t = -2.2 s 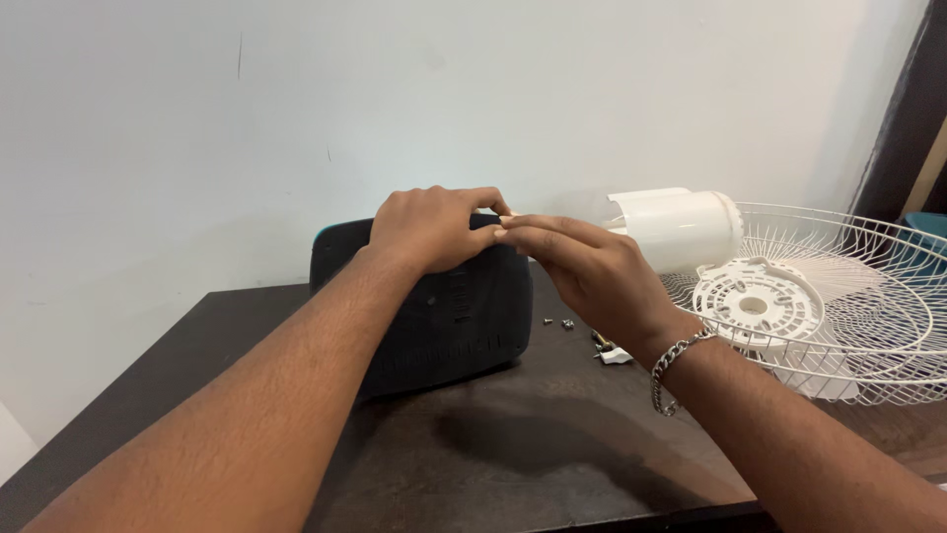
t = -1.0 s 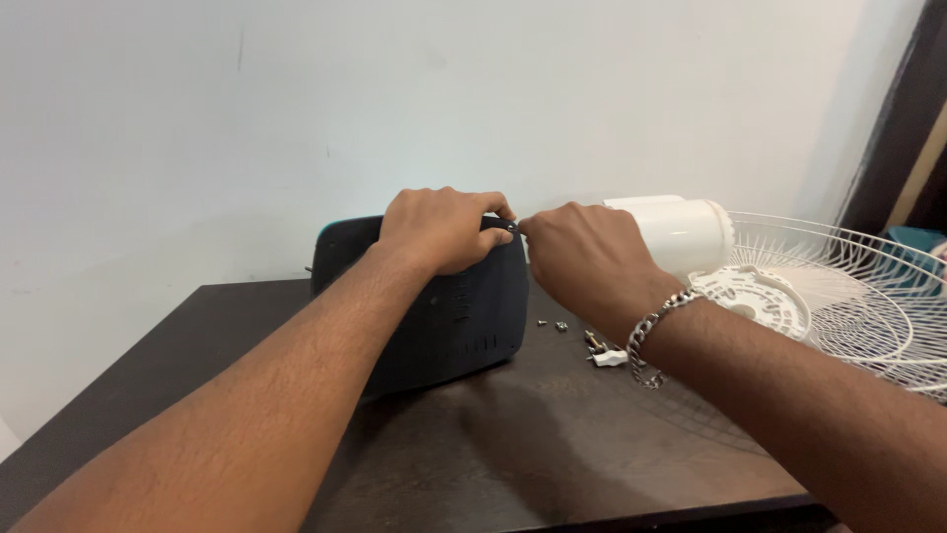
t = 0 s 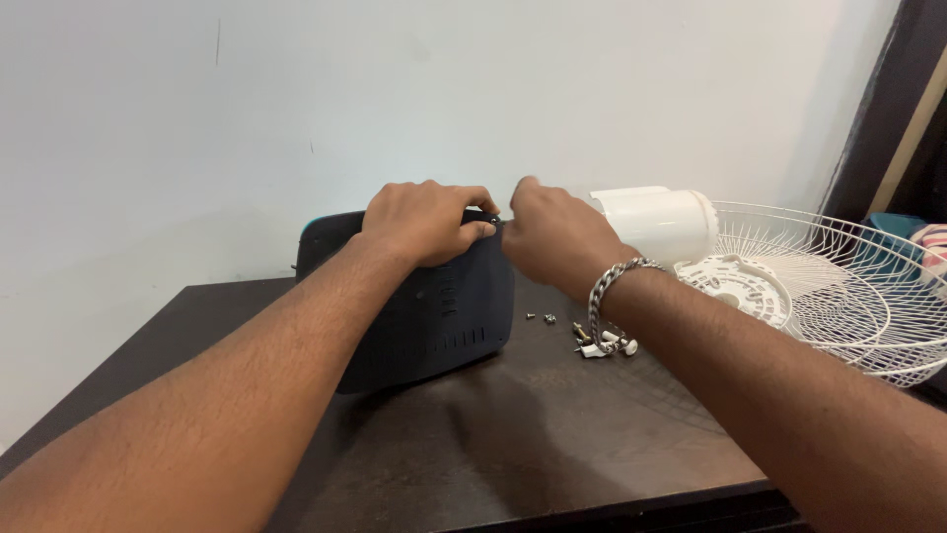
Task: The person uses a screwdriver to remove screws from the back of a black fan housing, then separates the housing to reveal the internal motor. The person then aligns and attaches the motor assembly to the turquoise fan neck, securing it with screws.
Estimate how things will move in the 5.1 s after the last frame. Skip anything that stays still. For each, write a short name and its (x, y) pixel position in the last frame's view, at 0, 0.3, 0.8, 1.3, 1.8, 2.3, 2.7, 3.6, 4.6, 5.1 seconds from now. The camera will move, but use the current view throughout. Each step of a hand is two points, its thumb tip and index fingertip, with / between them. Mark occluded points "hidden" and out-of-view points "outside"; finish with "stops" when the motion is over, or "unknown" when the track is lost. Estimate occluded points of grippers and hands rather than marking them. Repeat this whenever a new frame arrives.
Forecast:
green screwdriver: hidden hidden (552, 225) (556, 308) (545, 317) (558, 342) (572, 342) (559, 358) (550, 367) (515, 330)
left hand: (492, 235)/(486, 218) (490, 233)/(486, 214) (491, 234)/(487, 215) (430, 202)/(428, 175) (317, 286)/(288, 248) (331, 291)/(314, 276) (359, 321)/(333, 301) (334, 261)/(307, 210) (324, 258)/(304, 227) (328, 258)/(307, 225)
right hand: (521, 227)/(535, 223) (512, 233)/(530, 248) (553, 236)/(569, 266) (575, 344)/(578, 333) (550, 367)/(568, 343) (558, 368)/(559, 360) (568, 372)/(575, 364) (558, 381)/(571, 381) (555, 386)/(557, 380) (523, 348)/(537, 355)

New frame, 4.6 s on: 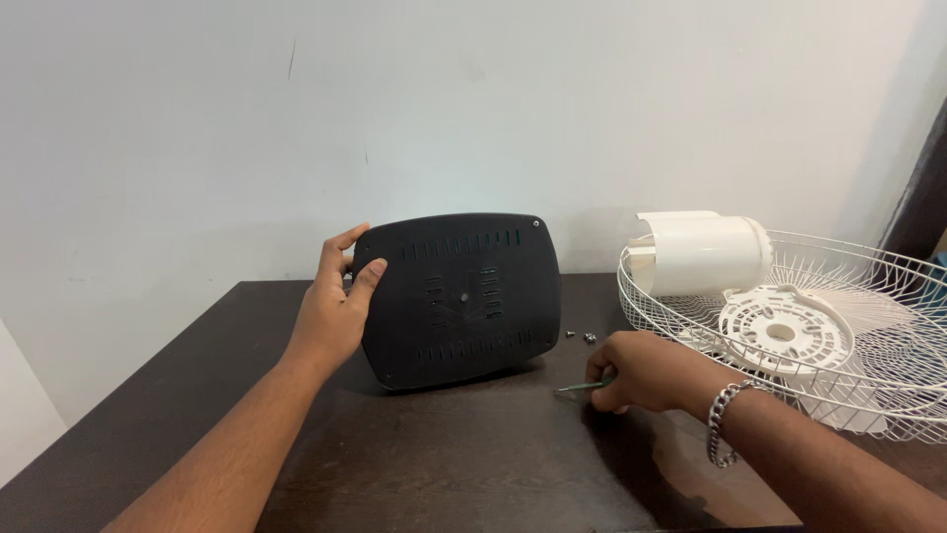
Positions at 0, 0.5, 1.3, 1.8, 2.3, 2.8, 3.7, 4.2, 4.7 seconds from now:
green screwdriver: (592, 385) (557, 344) (402, 234) (388, 235) (397, 236) (428, 247) (418, 254) stops
left hand: (379, 261)/(361, 230) (383, 261)/(364, 228) (387, 266)/(370, 224) (391, 270)/(375, 231) (392, 269)/(376, 230) (390, 262)/(374, 224) (384, 256)/(381, 245) stops
right hand: (597, 404)/(598, 398) (565, 363)/(578, 372) (394, 249)/(388, 253) (381, 246)/(386, 255) (380, 247)/(397, 255) (444, 267)/(443, 258) (406, 263)/(416, 250) stops

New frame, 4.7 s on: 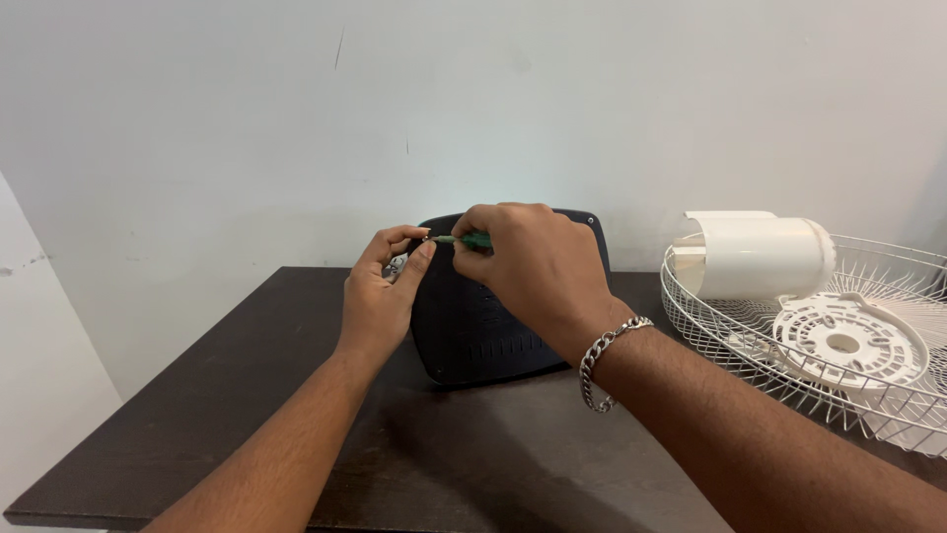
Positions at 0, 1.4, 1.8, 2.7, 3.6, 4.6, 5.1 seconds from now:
right hand: (459, 251)/(470, 242) (457, 250)/(468, 241) (448, 248)/(475, 234) (440, 241)/(455, 225) (465, 253)/(439, 226) (440, 277)/(414, 252) (455, 268)/(435, 248)

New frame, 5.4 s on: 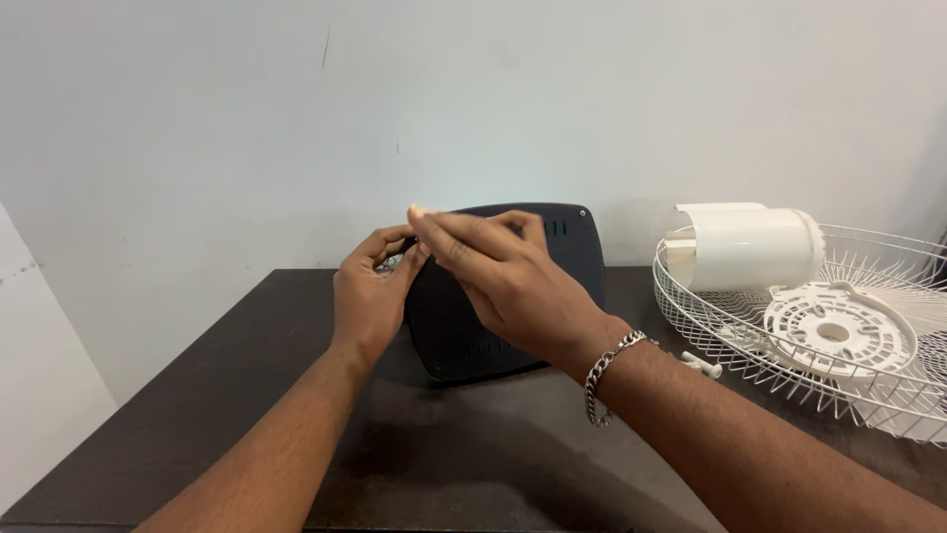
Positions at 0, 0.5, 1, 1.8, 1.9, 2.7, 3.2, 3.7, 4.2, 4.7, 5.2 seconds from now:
black fan base housing: (503, 293) (504, 293) (502, 292) (504, 293) (504, 292) (514, 296) (515, 294) (512, 295) (476, 291) (486, 290) (484, 286)
green screwdriver: hidden hidden hidden hidden (433, 263) (449, 240) (449, 240) (448, 240) (613, 237) (647, 338) (647, 345)
small silver screw: hidden hidden hidden hidden hidden (437, 238) (435, 238) (433, 239) (394, 230) stops
left hand: (427, 244)/(426, 231) (426, 245)/(424, 237) (418, 243)/(422, 238) (423, 251)/(408, 219) (423, 251)/(407, 218) (463, 266)/(434, 227) (462, 267)/(436, 225) (459, 266)/(431, 224) (415, 257)/(383, 219) (455, 232)/(440, 180) (548, 271)/(555, 227)
right hand: (452, 269)/(411, 223) (432, 272)/(398, 234) (441, 280)/(404, 247) (421, 271)/(419, 254) (421, 269)/(420, 253) (479, 258)/(501, 270) (480, 267)/(494, 278) (462, 243)/(488, 287) (617, 246)/(606, 264) (667, 353)/(654, 346) (650, 362)/(646, 350)

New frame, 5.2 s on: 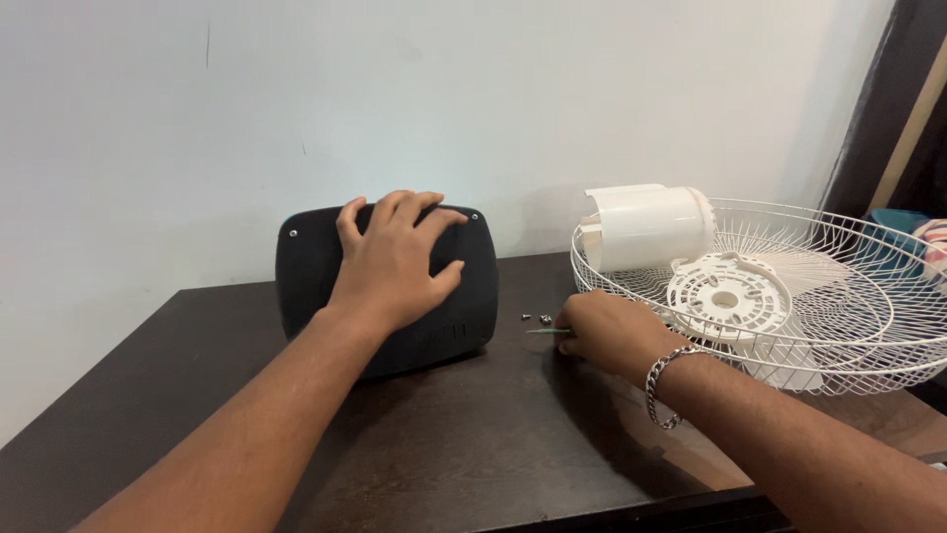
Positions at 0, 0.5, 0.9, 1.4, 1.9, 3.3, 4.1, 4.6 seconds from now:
black fan base housing: (388, 290) (380, 294) (372, 291) (365, 286) (377, 288) (374, 286) (349, 292) (349, 289)
green screwdriver: (561, 330) (553, 296) (512, 301) (529, 284) (532, 267) (510, 263) (500, 256) (520, 272)
small silver screw: (545, 318) (523, 316) (479, 315) (486, 284) (493, 270) hidden hidden (468, 272)
left hand: (455, 268)/(458, 222) (458, 303)/(441, 200) (435, 227)/(372, 219) (387, 193)/(353, 215) (396, 194)/(360, 215) (389, 191)/(354, 219) (441, 269)/(443, 221) (465, 290)/(451, 233)
right hand: (564, 346)/(561, 334) (529, 318)/(528, 322) (482, 314)/(479, 324) (493, 290)/(491, 292) (499, 272)/(492, 277) (488, 272)/(480, 275) (475, 265)/(464, 258) (509, 293)/(513, 261)

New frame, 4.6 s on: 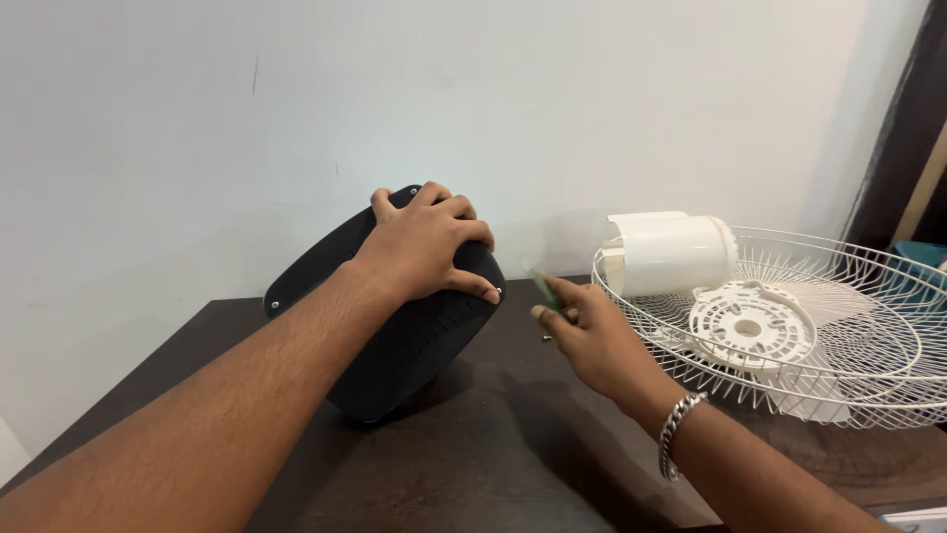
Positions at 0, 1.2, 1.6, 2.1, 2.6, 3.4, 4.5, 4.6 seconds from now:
black fan base housing: (386, 303) (395, 302) (397, 304) (398, 304) (422, 310) (427, 314) stops
green screwdriver: (547, 293) (555, 311) (549, 314) (535, 305) (546, 345) (539, 354) (535, 351) (533, 348)
small silver screw: (499, 292) (512, 299) (512, 302) (511, 303) (517, 337) stops
left hand: (496, 309)/(483, 253) (505, 321)/(499, 260) (507, 322)/(499, 262) (503, 317)/(499, 256) (443, 279)/(436, 222) stops
right hand: (537, 314)/(541, 282) (540, 332)/(547, 309) (539, 331)/(543, 306) (534, 321)/(544, 300) (549, 357)/(565, 358) (538, 356)/(552, 361) (540, 355)/(557, 356) (546, 363)/(559, 363)

